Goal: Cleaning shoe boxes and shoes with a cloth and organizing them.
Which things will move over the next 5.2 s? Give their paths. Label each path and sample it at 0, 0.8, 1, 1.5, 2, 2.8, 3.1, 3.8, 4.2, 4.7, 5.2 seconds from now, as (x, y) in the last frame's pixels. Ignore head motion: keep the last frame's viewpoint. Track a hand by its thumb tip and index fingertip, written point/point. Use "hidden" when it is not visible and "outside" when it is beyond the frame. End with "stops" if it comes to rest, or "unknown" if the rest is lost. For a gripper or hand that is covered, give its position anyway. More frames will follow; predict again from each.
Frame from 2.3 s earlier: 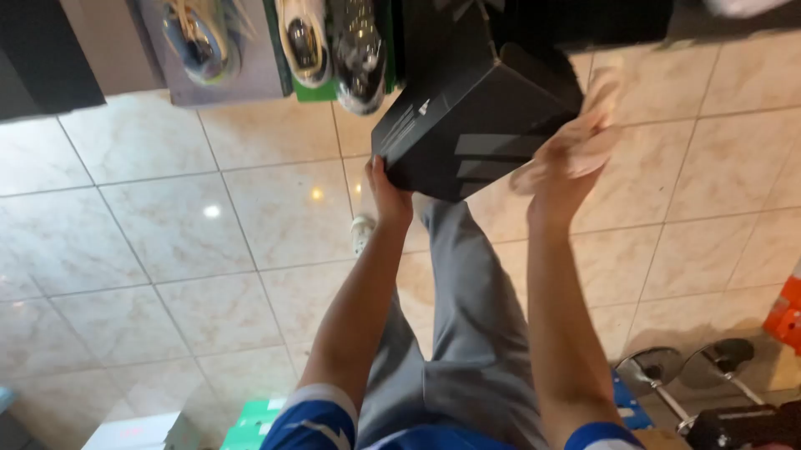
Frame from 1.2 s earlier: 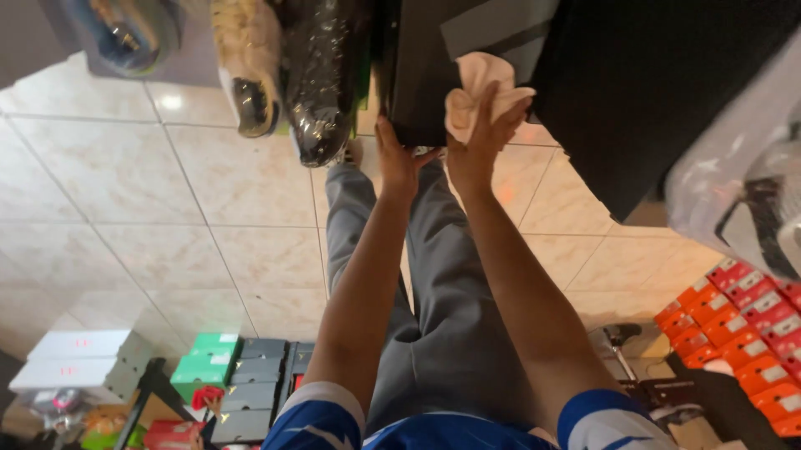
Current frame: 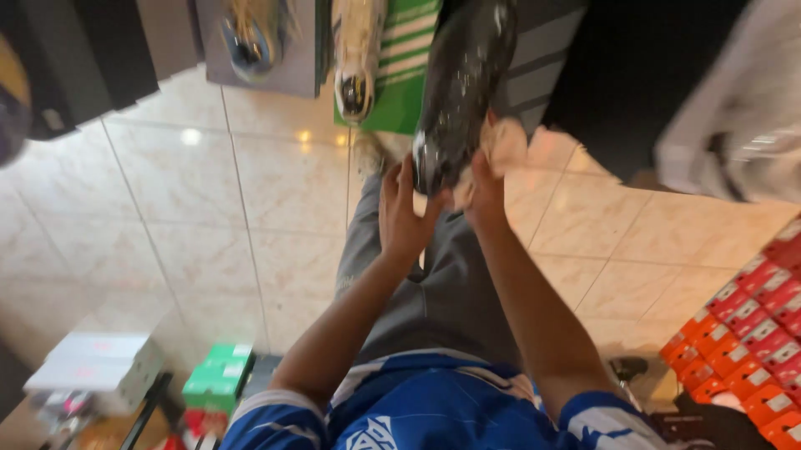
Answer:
pale pink cloth: (501, 150) outside hidden outside outside outside outside outside (600, 323) (496, 112) (517, 56)
black shoe in plastic wrap: (461, 94) outside outside hidden hidden hidden hidden hidden (691, 430) (494, 21) outside
left hand: (448, 193)/(407, 153) outside outside outside unknown

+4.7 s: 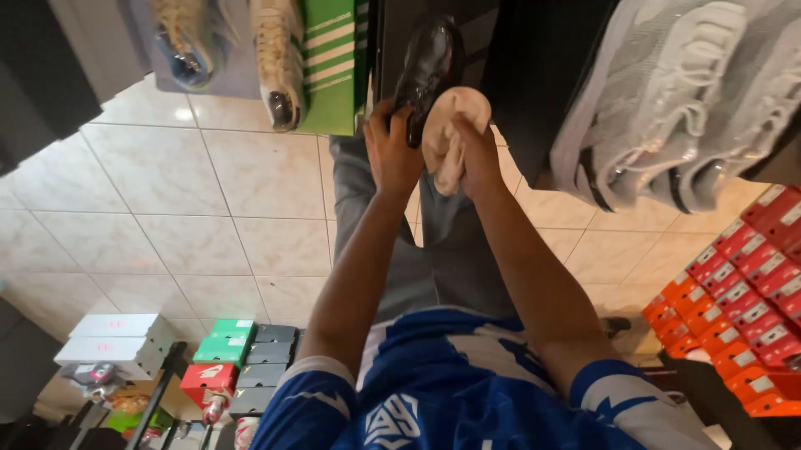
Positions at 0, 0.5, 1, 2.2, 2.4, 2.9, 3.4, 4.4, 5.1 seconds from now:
pale pink cloth: (453, 131) (473, 73) (416, 80) (381, 119) (368, 127) (329, 92) (372, 87) (393, 94) (400, 113)
black shoe in plastic wrap: (428, 75) (429, 12) (441, 46) stops
white sneaker with navy and red stripes: (279, 60) (279, 60) (329, 22) (330, 62) (325, 64) (328, 45) (267, 65) (321, 58) (304, 41)
left hand: (437, 127)/(414, 109) (448, 88)/(443, 52) (343, 74)/(301, 31) (335, 109)/(334, 72) (336, 114)/(332, 78) (339, 117)/(335, 88) (287, 95)/(299, 68) (351, 117)/(348, 84) (376, 119)/(332, 66)
right hand: (462, 119)/(468, 114) (464, 67)/(467, 59) (425, 74)/(430, 46) (362, 139)/(376, 82) (345, 170)/(340, 120) (325, 158)/(301, 118) (352, 100)/(359, 39) (371, 172)/(372, 124) (387, 143)/(390, 109)

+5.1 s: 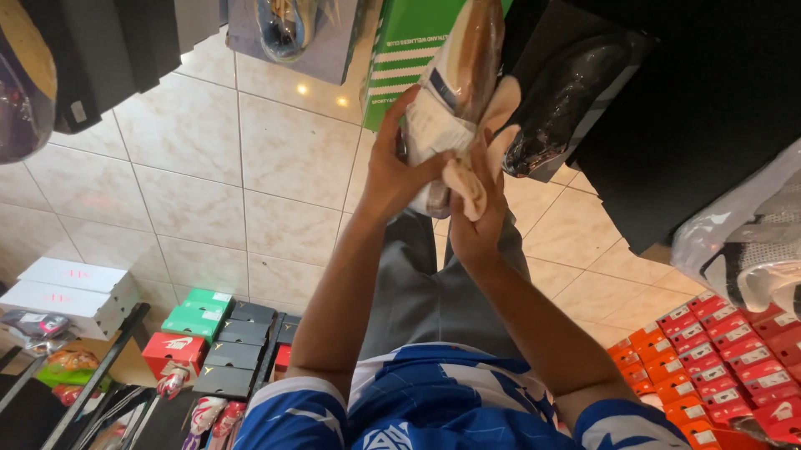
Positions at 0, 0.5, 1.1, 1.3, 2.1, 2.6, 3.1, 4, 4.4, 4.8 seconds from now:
pale pink cloth: (482, 156) (493, 165) (528, 161) (521, 146) (420, 6) outside (445, 94) (505, 56) (479, 168) (381, 118)
white sneaker with navy and red stripes: (453, 100) (462, 76) (489, 84) (566, 104) stops
green box lid with white stripes: (407, 60) (407, 60) (407, 60) (428, 58) (471, 71) (453, 71) (460, 62) (456, 85) (469, 87) (500, 105)
left hand: (449, 156)/(406, 88) (456, 141)/(440, 86) (465, 128)/(465, 90) (411, 77)/(377, 48) (402, 122)/(404, 108) (390, 108)/(384, 88) (390, 108)/(387, 88) (402, 117)/(396, 96) (409, 118)/(400, 99) (435, 126)/(420, 96)
right hand: (461, 188)/(471, 150) (492, 161)/(486, 160) (521, 165)/(526, 140) (512, 175)/(528, 138) (393, 72)/(389, 32) outside (432, 127)/(434, 97) (513, 42)/(534, 18) (488, 172)/(488, 155) (418, 178)/(406, 174)

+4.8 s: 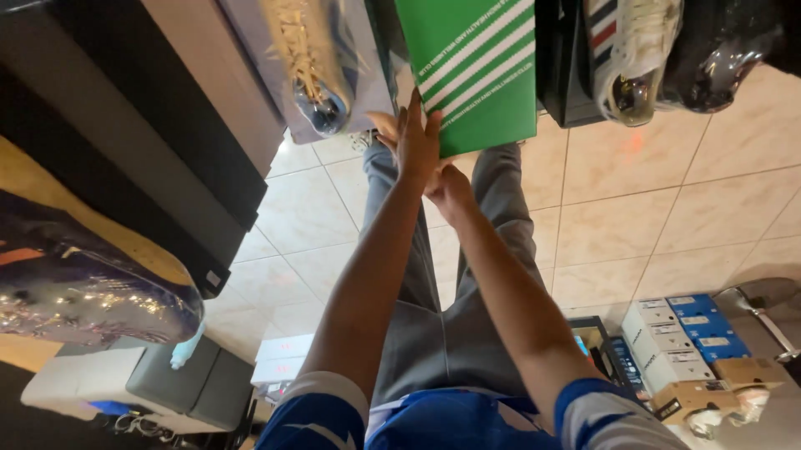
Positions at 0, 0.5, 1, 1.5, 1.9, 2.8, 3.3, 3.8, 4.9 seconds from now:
pale pink cloth: (390, 130) (362, 134) (374, 88) (382, 105) (376, 104) (324, 123) (359, 48) (405, 48) (550, 177)
green box lid with white stripes: (476, 69) (416, 56) (414, 48) (408, 49) (392, 57) (374, 66) (395, 80) (394, 87) (349, 101)
left hand: (435, 116)/(411, 94) (361, 139)/(359, 138) (369, 93)/(371, 82) (394, 120)/(362, 103) (380, 125)/(353, 103) (333, 141)/(300, 118) (311, 73)/(285, 48) (320, 45)/(313, 16) (242, 48)/(247, 17)
right hand: (450, 169)/(438, 170) (433, 115)/(460, 74) (418, 119)/(450, 43) (443, 96)/(469, 56) (446, 124)/(467, 72) (357, 150)/(364, 100) (389, 94)/(391, 44) (378, 84)/(372, 46) (515, 161)/(509, 182)

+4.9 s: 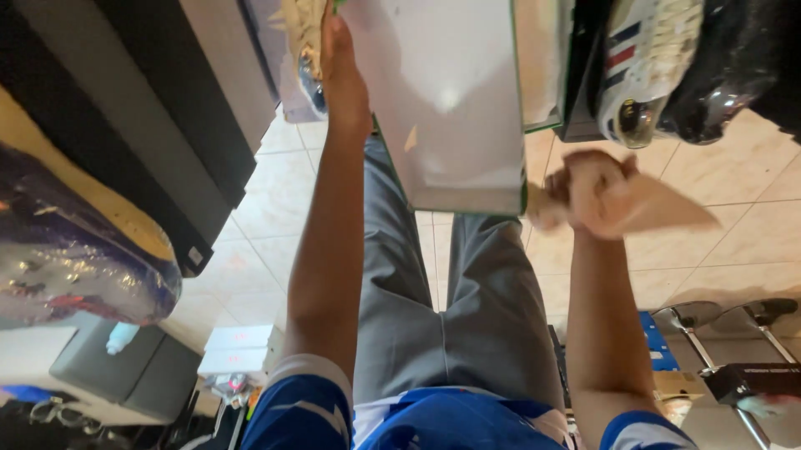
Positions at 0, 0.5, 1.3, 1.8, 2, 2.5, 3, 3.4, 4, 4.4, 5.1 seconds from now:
pale pink cloth: (626, 202) (585, 181) (555, 94) (517, 102) (507, 106) (523, 154) (565, 312) (536, 266) (555, 291) (522, 304) (495, 69)
green box lid with white stripes: (441, 100) (510, 171) (491, 70) (489, 64) (482, 56) (499, 87) (619, 277) (566, 238) (576, 236) (575, 221) (571, 191)
green shoe box base: (541, 65) (541, 65) (541, 65) (541, 65) (481, 87) (502, 114) (638, 242) (576, 241) (577, 252) (570, 249) (554, 242)
left hand: (339, 27)/outside (476, 49)/(495, 13) (463, 78)/(417, 47) (468, 76)/(421, 47) (466, 83)/(422, 53) (483, 119)/(464, 87) (607, 287)/(615, 246) (552, 238)/(565, 210) (551, 242)/(561, 214) (479, 252)/(480, 230) (426, 197)/(389, 148)
right hand: (589, 181)/(578, 201) (549, 141)/(554, 145) (551, 66)/(579, 30) (545, 74)/(573, 32) (532, 83)/(555, 53) (544, 132)/(558, 112) (586, 296)/(590, 286) (556, 262)/(555, 255) (562, 279)/(557, 267) (525, 297)/(568, 294) (440, 111)/(453, 72)

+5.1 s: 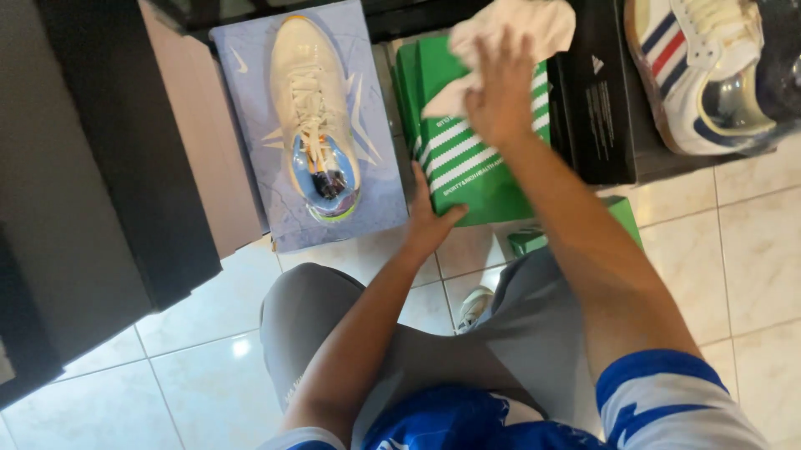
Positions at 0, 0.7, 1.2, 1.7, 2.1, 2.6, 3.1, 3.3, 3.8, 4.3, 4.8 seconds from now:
pale pink cloth: (507, 40) (444, 13) (518, 149) (464, 220) (486, 181) (411, 42) (442, 166) (447, 163) (426, 162) (414, 142) (595, 127)
green box lid with white stripes: (482, 131) (475, 102) (468, 101) (487, 94) (510, 119) (505, 122) (506, 123) (511, 122) (518, 114) (585, 95) (561, 126)
left hand: (464, 212)/(416, 164) (453, 174)/(419, 152) (460, 173)/(416, 151) (476, 171)/(429, 143) (500, 204)/(474, 148) (416, 55)/(420, 60) (478, 182)/(429, 164) (480, 178)/(432, 156) (451, 170)/(427, 151) (452, 133)/(394, 121) (493, 179)/(500, 133)
right hand: (463, 102)/(469, 57) (446, 53)/(445, 10) (522, 143)/(537, 133) (465, 243)/(457, 229) (539, 175)/(484, 156) (503, 169)/(545, 118) (523, 159)/(548, 121) (553, 152)/(567, 115) (565, 187)/(590, 131) (522, 205)/(542, 129) (576, 136)/(599, 99)

